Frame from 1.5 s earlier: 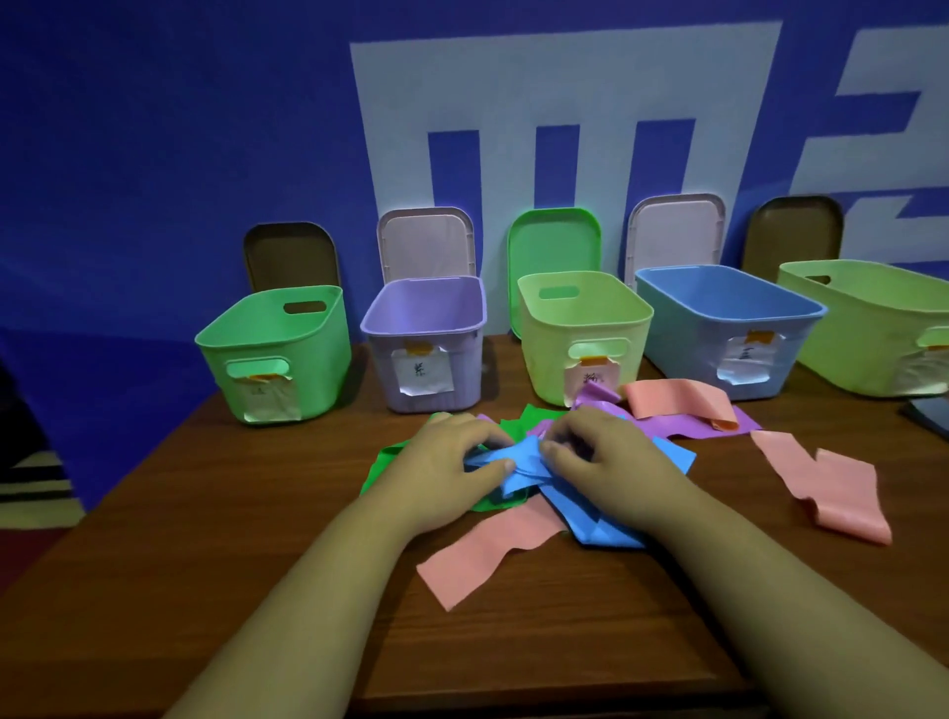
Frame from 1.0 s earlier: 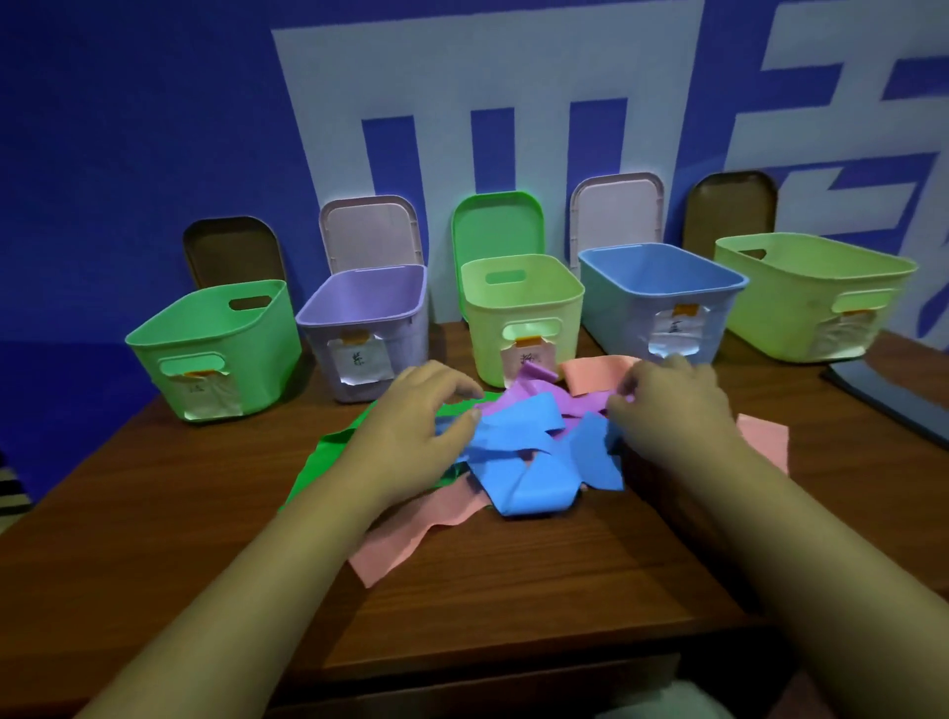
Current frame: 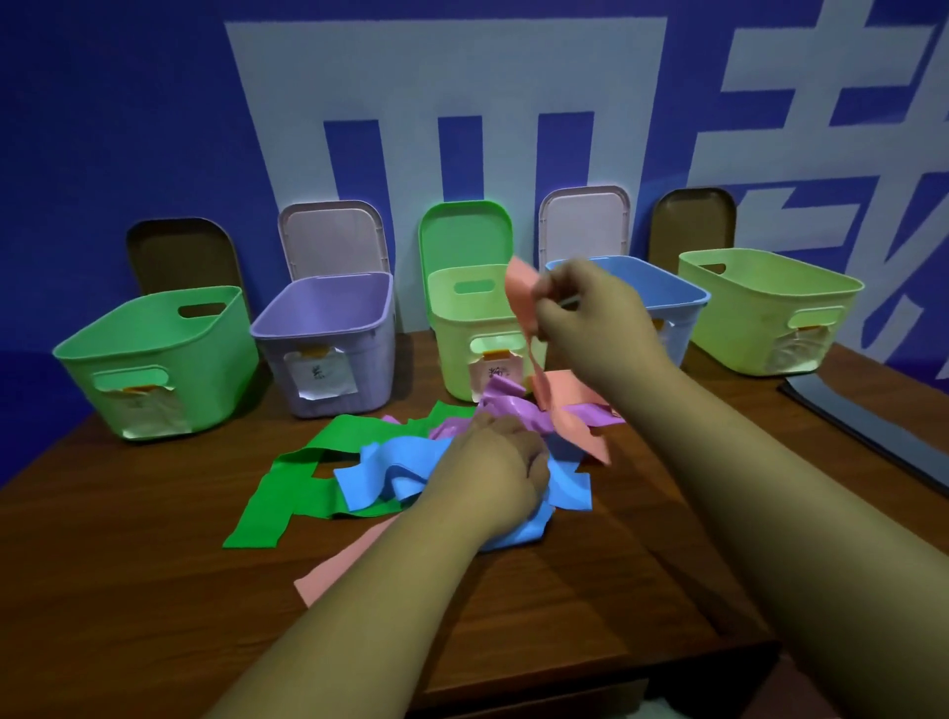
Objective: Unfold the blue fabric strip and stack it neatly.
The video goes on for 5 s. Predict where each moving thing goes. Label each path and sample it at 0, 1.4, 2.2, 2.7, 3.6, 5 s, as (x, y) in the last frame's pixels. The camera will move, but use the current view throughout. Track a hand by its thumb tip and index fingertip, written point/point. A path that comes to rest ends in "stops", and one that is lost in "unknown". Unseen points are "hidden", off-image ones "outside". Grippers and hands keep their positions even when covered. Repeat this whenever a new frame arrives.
blue fabric strip: (397, 465) (397, 465) (496, 432) (490, 346) (496, 419) (525, 403)
pink fabric strip: (540, 363) (502, 381) (484, 387) stops
left hand: (539, 449)/(534, 450) (475, 387)/(464, 375) (503, 447)/(479, 441) (468, 336)/(469, 331) (495, 391)/(506, 388) (476, 381)/(475, 381)
right hand: (546, 306)/(537, 301) (551, 353)/(538, 348) (523, 387)/(545, 405) (515, 386)/(516, 428) (509, 394)/(509, 429) (591, 370)/(569, 364)

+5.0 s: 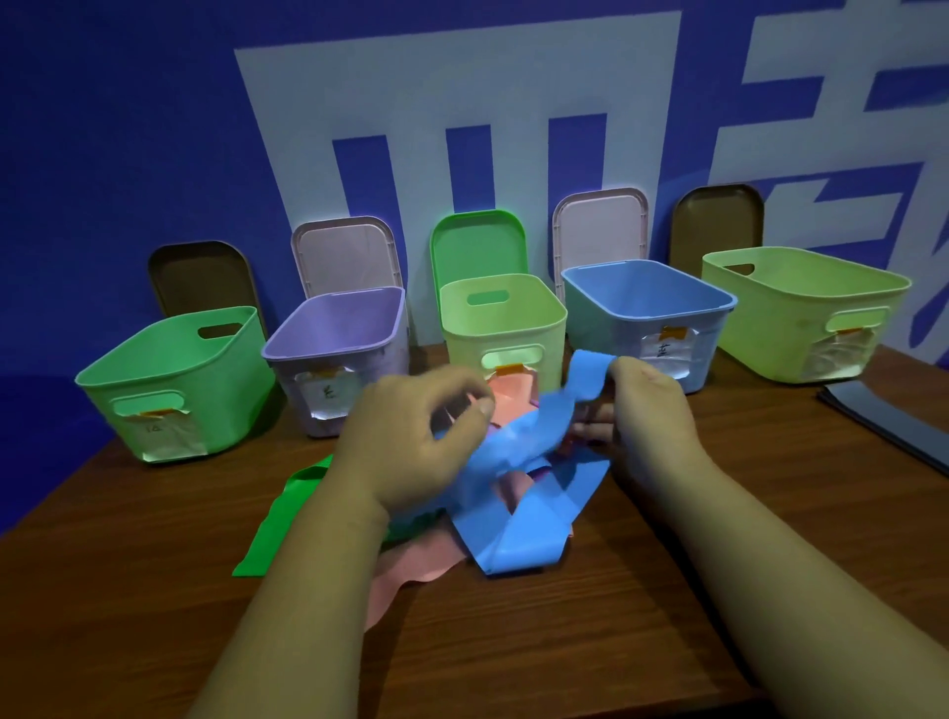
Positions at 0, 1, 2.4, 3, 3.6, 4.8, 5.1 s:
blue fabric strip: (531, 431) (530, 344) (815, 464) (796, 497) (792, 462) (665, 425) (665, 425)
purple fabric strip: (658, 420) (658, 420) (658, 420) (658, 420) (705, 423) (391, 363) (258, 484)
left hand: (484, 402)/(483, 402) (510, 235)/(534, 228) (704, 325)/(710, 328) (683, 390)/(692, 386) (630, 420)/(626, 413) (412, 227)/(431, 247) (290, 346)/(280, 373)
right hand: (609, 385)/(584, 379) (569, 367)/(567, 388) (853, 481)/(915, 529) (842, 504)/(884, 517) (786, 481)/(809, 486) (497, 299)/(484, 339) (372, 468)/(366, 476)

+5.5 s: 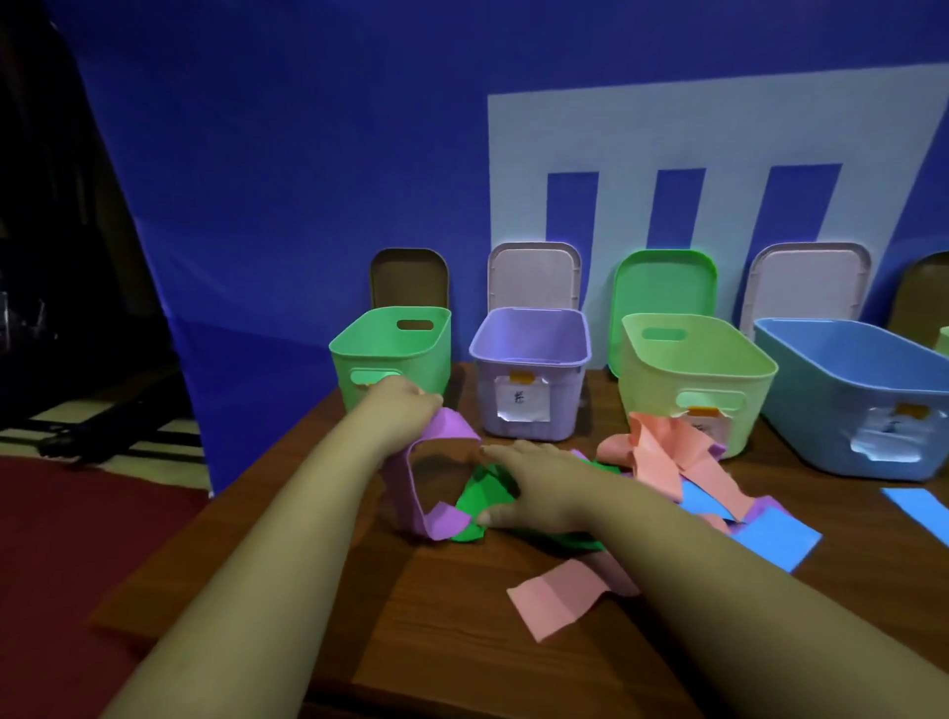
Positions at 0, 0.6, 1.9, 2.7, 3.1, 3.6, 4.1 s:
purple fabric strip: (403, 482) (449, 463) (469, 487) (472, 499) (469, 501) (468, 504) (534, 451)
green fabric strip: (486, 497) (619, 448) (656, 445) stops
left hand: (433, 399)/(425, 427) (492, 376)/(486, 402) (515, 423)/(522, 401) (532, 440)/(546, 422) (519, 433)/(539, 418) (535, 433)/(548, 427) (534, 429)/(541, 432)
right hand: (479, 521)/(474, 449) (640, 439)/(647, 401) (545, 426)/(535, 453) (556, 429)/(539, 436) (563, 419)/(541, 445) (553, 435)/(545, 459) (564, 461)/(593, 476)

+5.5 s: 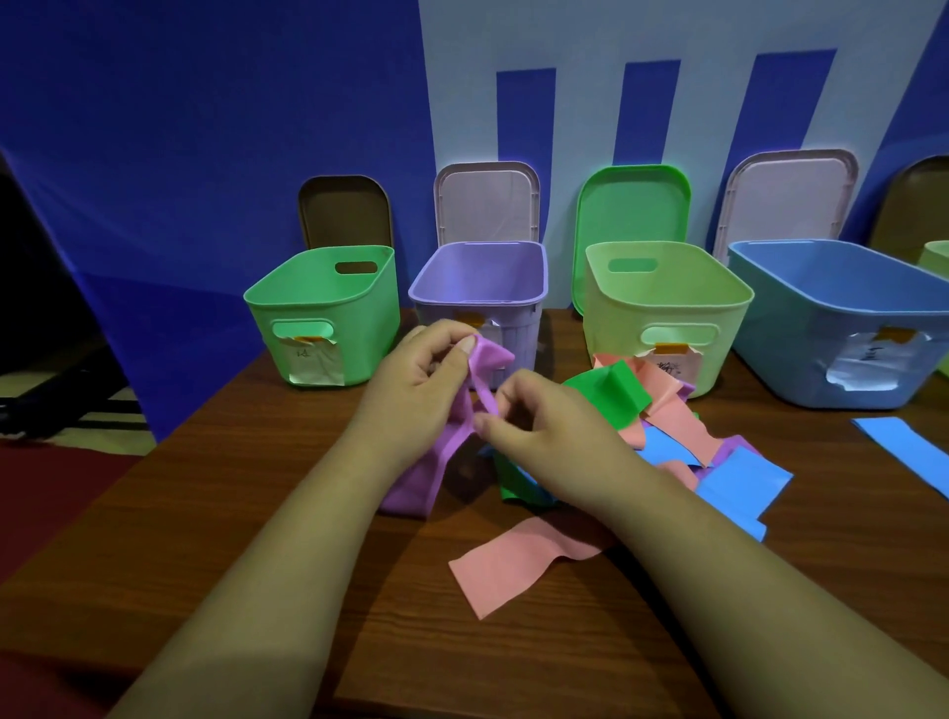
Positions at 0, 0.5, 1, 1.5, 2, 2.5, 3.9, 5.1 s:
purple fabric strip: (449, 430) (484, 404) (485, 391) (486, 424) (515, 427) (509, 416) (464, 241) (431, 394)
left hand: (466, 345)/(488, 352) (476, 339)/(448, 338) (455, 402)/(407, 409) (452, 444)/(403, 457) (514, 406)/(516, 384) (499, 325)/(496, 314) (373, 6)/outside (265, 478)/(310, 446)
right hand: (476, 418)/(503, 425) (556, 382)/(553, 351) (570, 354)/(562, 330) (566, 360)/(550, 328) (543, 355)/(534, 358) (543, 357)/(529, 351) (509, 377)/(498, 397) (528, 332)/(530, 355)

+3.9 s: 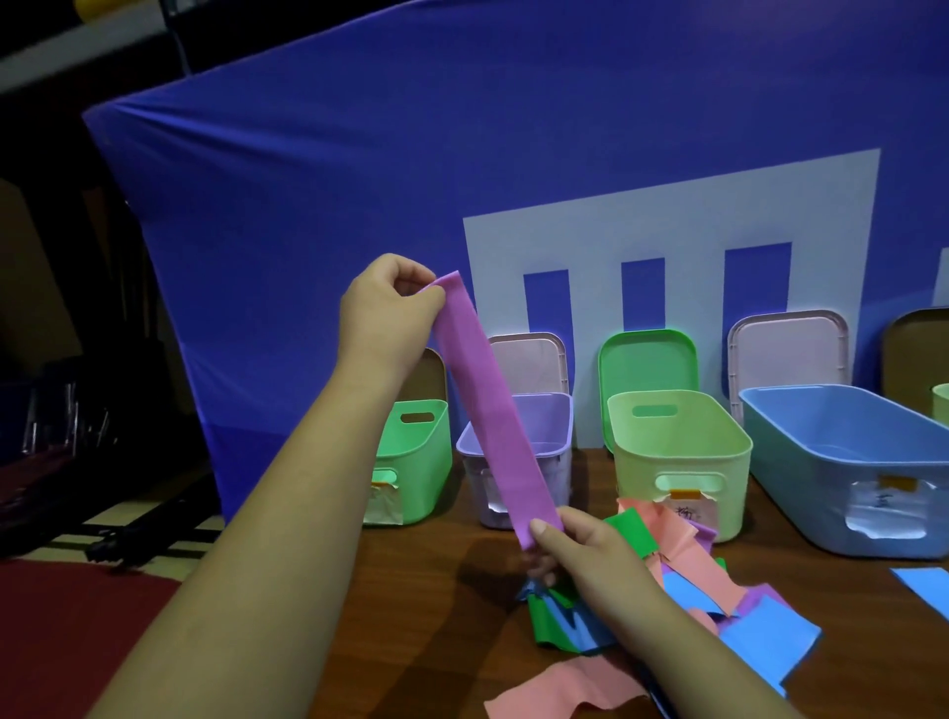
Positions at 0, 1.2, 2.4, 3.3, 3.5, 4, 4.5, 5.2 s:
blue fabric strip: (768, 637) (768, 637) (768, 637) (705, 684) (710, 698) (721, 606) (650, 540) (626, 568)
purple fabric strip: (494, 412) (476, 533) (468, 659) (456, 701) stops
left hand: (429, 292)/(433, 282) (340, 608)/(374, 582) (460, 701)/(465, 704) (663, 622)/(627, 603) (664, 649)/(679, 618) (664, 627)/(673, 605) (613, 498)/(608, 512) (614, 531)/(632, 519)
right hand: (532, 523)/(525, 540) (553, 479)/(556, 500) (512, 519)/(511, 529) (709, 616)/(719, 624) (717, 628)/(747, 649) (754, 542)/(760, 563) (684, 479)/(698, 530) (641, 558)/(646, 576)

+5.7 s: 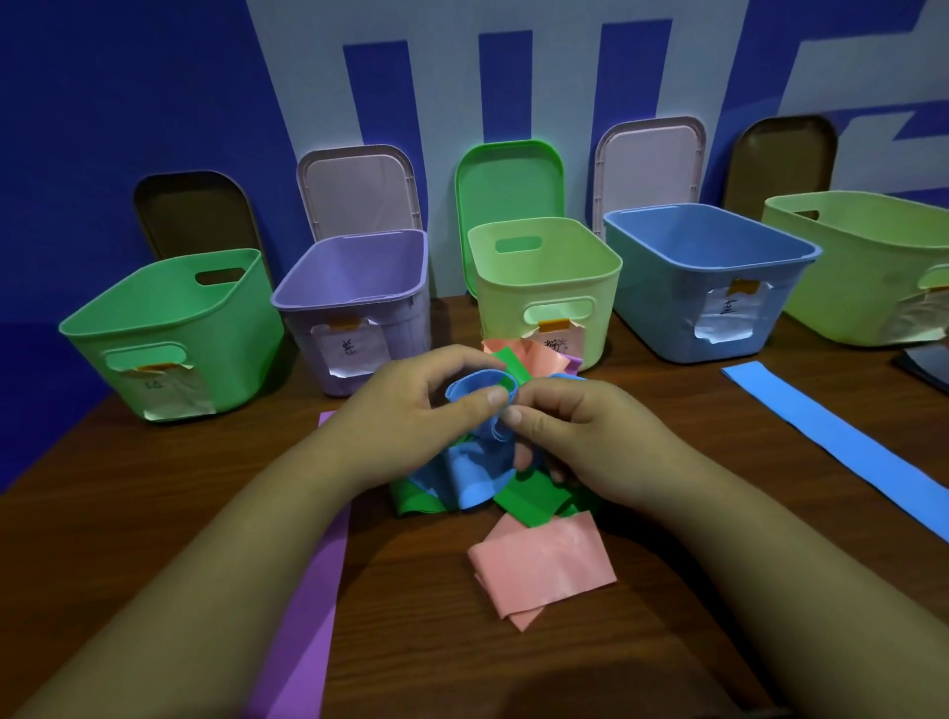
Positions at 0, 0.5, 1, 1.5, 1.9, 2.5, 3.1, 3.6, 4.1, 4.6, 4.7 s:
blue fabric strip: (483, 406) (490, 371) (533, 391) (551, 425) (550, 384) (662, 84) (730, 82) outside outside outside outside
left hand: (499, 394)/(507, 372) (449, 381)/(475, 340) (475, 394)/(501, 379) (550, 415)/(554, 394) (524, 262)/(525, 260) outside outside (734, 172)/(720, 181) (755, 335)/(751, 316) (734, 362)/(736, 351) (735, 363)/(737, 348)
right hand: (508, 412)/(510, 435) (551, 384)/(550, 402) (648, 321)/(635, 321) (606, 347)/(594, 356) (581, 340)/(572, 363) (592, 326)/(550, 331) (607, 352)/(586, 388) outside outside outside outside

